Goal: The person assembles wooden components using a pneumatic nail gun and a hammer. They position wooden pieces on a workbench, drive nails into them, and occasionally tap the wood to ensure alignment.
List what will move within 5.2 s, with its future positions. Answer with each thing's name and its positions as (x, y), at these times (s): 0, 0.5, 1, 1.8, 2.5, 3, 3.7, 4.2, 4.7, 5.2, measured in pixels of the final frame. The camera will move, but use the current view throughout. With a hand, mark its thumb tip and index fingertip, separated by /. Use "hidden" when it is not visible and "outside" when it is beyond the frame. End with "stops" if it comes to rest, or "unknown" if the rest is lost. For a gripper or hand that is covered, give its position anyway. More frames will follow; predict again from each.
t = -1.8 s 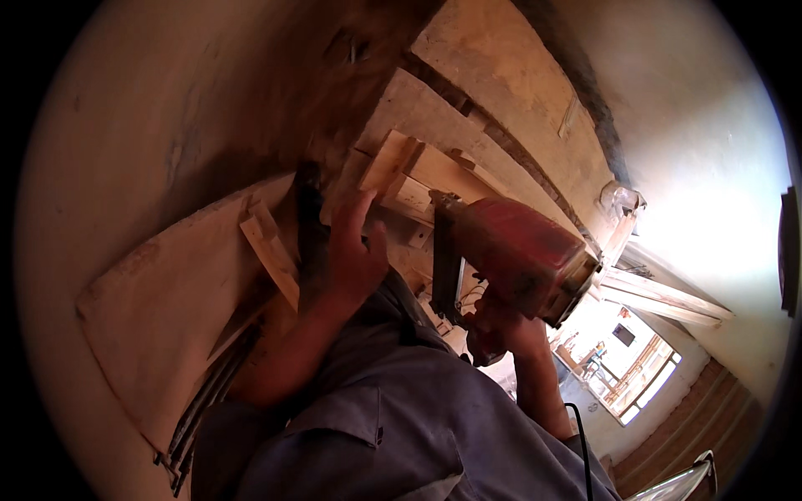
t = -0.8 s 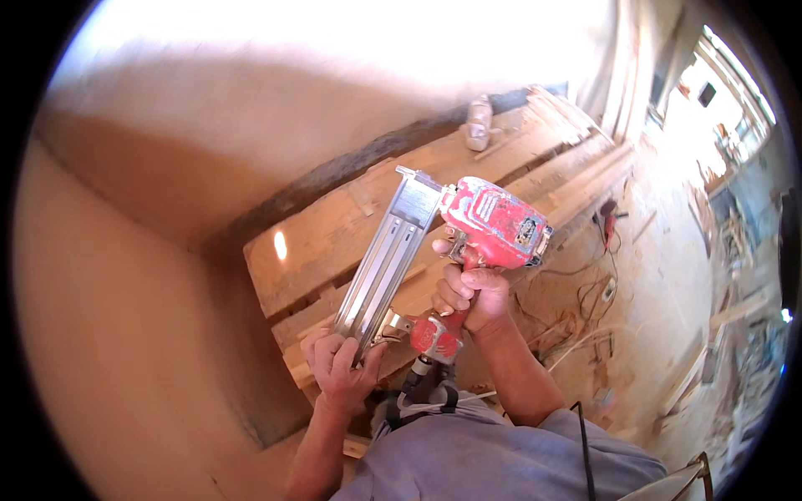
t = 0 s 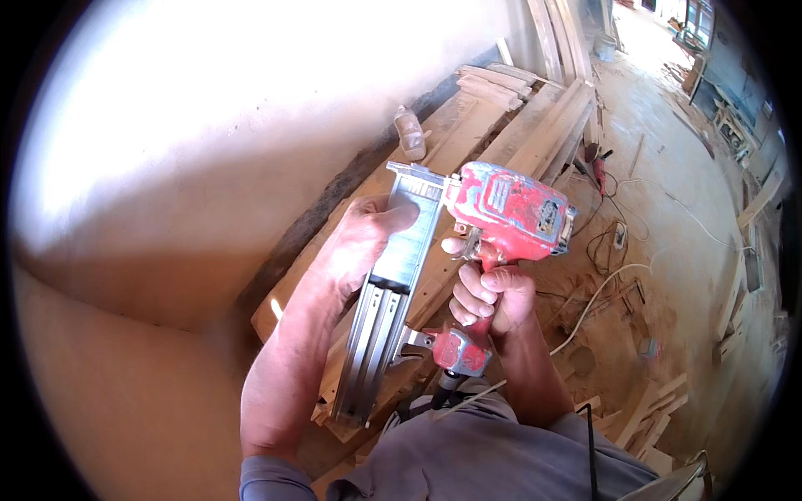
red pneumatic nail gun: (466, 250) (456, 255) (446, 267) (434, 250) (429, 250) (398, 249) (368, 299) (378, 307) (385, 302) (342, 279)
left hand: (418, 211)/(418, 223) (393, 211)/(403, 223) (385, 257)/(402, 261) (382, 272)/(393, 271) (385, 275)/(408, 267) (376, 285)/(405, 271) (343, 345)/(365, 333) (343, 360)/(363, 344) (353, 358)/(371, 339) (315, 328)/(304, 290)
right hand: (493, 278)/(447, 242) (505, 205)/(468, 211) (473, 188)/(451, 205) (424, 178)/(428, 195) (399, 190)/(402, 217) (335, 192)/(343, 219) (308, 233)/(318, 257) (323, 237)/(335, 246) (339, 232)/(347, 246) (370, 253)/(333, 265)

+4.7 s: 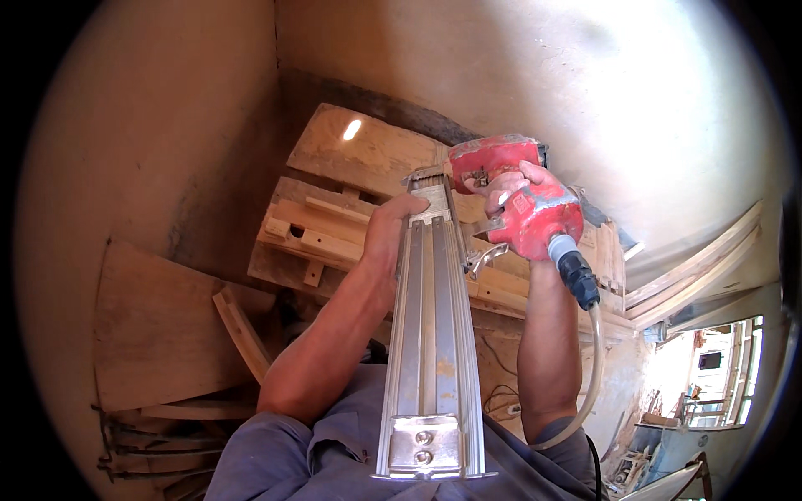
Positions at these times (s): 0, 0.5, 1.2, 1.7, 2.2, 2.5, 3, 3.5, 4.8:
red pneumatic nail gun: (489, 210) (497, 173) (520, 201) (520, 209) (514, 217) (506, 226) (493, 241) (473, 259) (407, 287)
left hand: (426, 202)/(446, 211) (448, 161)/(459, 143) (475, 187)/(487, 146) (476, 195)/(488, 151) (471, 205)/(481, 163) (463, 210)/(476, 175) (461, 198)/(460, 205) (357, 248)/(362, 253) (291, 265)/(283, 250)
right hand: (527, 161)/(518, 169) (536, 188)/(502, 162) (532, 232)/(513, 206) (531, 243)/(510, 211) (521, 251)/(507, 224) (514, 258)/(500, 235) (507, 251)/(485, 224) (494, 261)/(487, 251) (394, 317)/(399, 305)

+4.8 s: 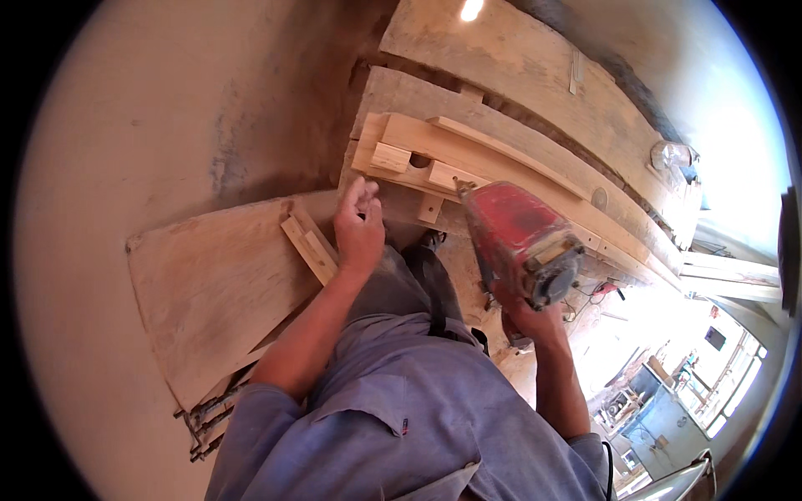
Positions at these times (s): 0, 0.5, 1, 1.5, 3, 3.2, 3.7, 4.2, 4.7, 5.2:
red pneumatic nail gun: (514, 250) (505, 242) (525, 241) (537, 247) (531, 273) (543, 273) (460, 290) (494, 273) (484, 301) (470, 353)
left hand: (379, 201)/(366, 178) (374, 194)/(361, 162) (368, 196)/(358, 166) (368, 196)/(356, 164) (508, 306)/(508, 287) (539, 329)/(537, 316) (570, 380)/(567, 381) (565, 363)/(561, 365) (598, 247)/(602, 241) (579, 200)/(598, 190)
right hand: (496, 287)/(501, 266) (443, 269)/(447, 252) (444, 257)/(448, 246) (460, 254)/(455, 246) (568, 313)/(565, 315) (608, 330)/(605, 330) (519, 352)/(522, 345) (553, 341)/(556, 336) (533, 358)/(535, 357) (509, 397)/(510, 395)

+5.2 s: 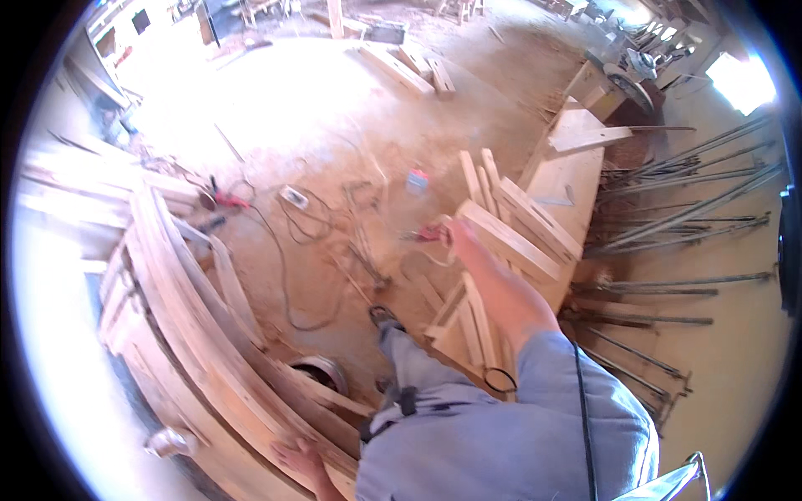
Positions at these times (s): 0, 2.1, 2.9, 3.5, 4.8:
red pneumatic nail gun: (426, 234) (434, 203) (434, 203) (434, 203) hidden
wooden-handled hammer: (367, 267) (367, 267) (373, 277) (378, 255) (328, 429)
left hand: (298, 444)/(271, 444) (174, 390)/(169, 392) (163, 338)/(161, 355) (187, 339)/(183, 349) (474, 497)/(482, 499)
right hand: (439, 222)/(438, 228) (376, 259)/(379, 261) (381, 277)/(380, 285) (390, 268)/(390, 273) (355, 438)/(350, 435)

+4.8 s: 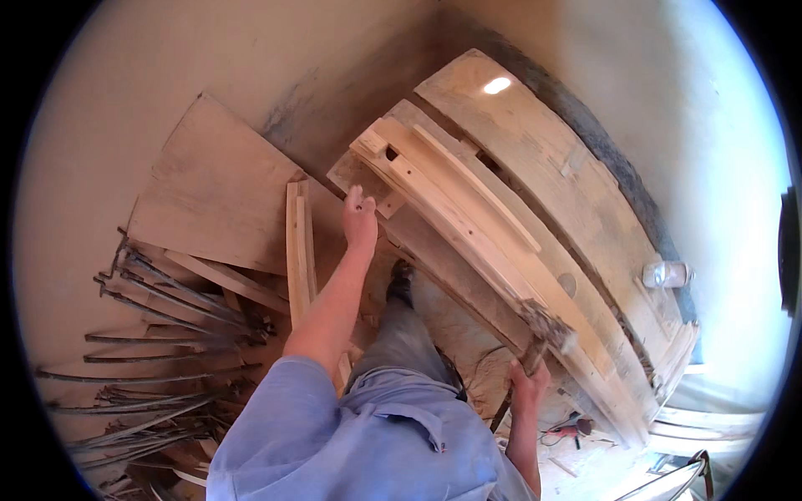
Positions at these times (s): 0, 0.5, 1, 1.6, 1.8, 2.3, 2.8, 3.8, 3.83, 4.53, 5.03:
wooden-handled hammer: (531, 358) (465, 224) (424, 160) (427, 171) (443, 126) (438, 161) (439, 189) (457, 256) (458, 259) (480, 299) (489, 314)
long notched wooden beam: (526, 282) (526, 282) (523, 258) (523, 270) (519, 258) (523, 255) (522, 261) (501, 273) (501, 273) (521, 275) (535, 286)
left hand: (370, 202)/(358, 186) (376, 171)/(355, 140) (365, 173)/(353, 137) (363, 181)/(356, 141) (363, 180)/(354, 139) (365, 178)/(360, 139) (385, 183)/(369, 149) (371, 156)/(359, 128) (370, 156)/(359, 128) (405, 143)/(405, 124) (494, 232)/(495, 218)
right hand: (513, 363)/(517, 367) (439, 233)/(450, 230) (406, 174)/(421, 163) (410, 183)/(426, 172) (408, 142)/(428, 134) (407, 171)/(424, 163) (418, 200)/(431, 197) (466, 271)/(476, 254) (468, 273)/(477, 257) (465, 297)/(477, 303) (473, 314)/(483, 325)

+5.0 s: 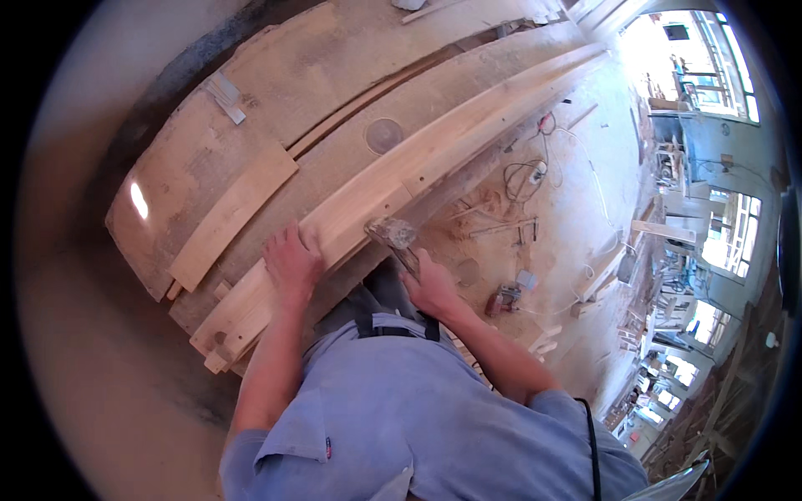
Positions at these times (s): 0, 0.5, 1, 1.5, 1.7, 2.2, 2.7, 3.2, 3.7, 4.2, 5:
wooden-handled hammer: (403, 250) (410, 112) (350, 78) (379, 96) (378, 96) (352, 78) (358, 77) (358, 77) (358, 77) (379, 69) (210, 159)
long notched wooden beam: (382, 194) (388, 185) (388, 183) (393, 184) (392, 184) (376, 190) (359, 208) (362, 199) (379, 180) (357, 217) (332, 225)
left hand: (310, 232)/(293, 222) (308, 242)/(293, 229) (304, 249)/(291, 234) (299, 252)/(288, 236) (298, 252)/(287, 238) (308, 245)/(299, 239) (326, 227)/(315, 221) (332, 213)/(323, 207) (326, 219)/(321, 212) (327, 226)/(318, 221) (312, 229)/(300, 220)
right hand: (401, 274)/(415, 259) (393, 111)/(403, 122) (341, 57)/(341, 62) (363, 87)/(369, 89) (360, 83)/(366, 87) (348, 122)/(350, 125) (435, 190)/(406, 175) (435, 176)/(404, 171) (422, 142)/(410, 133) (377, 77)/(379, 72) (217, 165)/(215, 153)

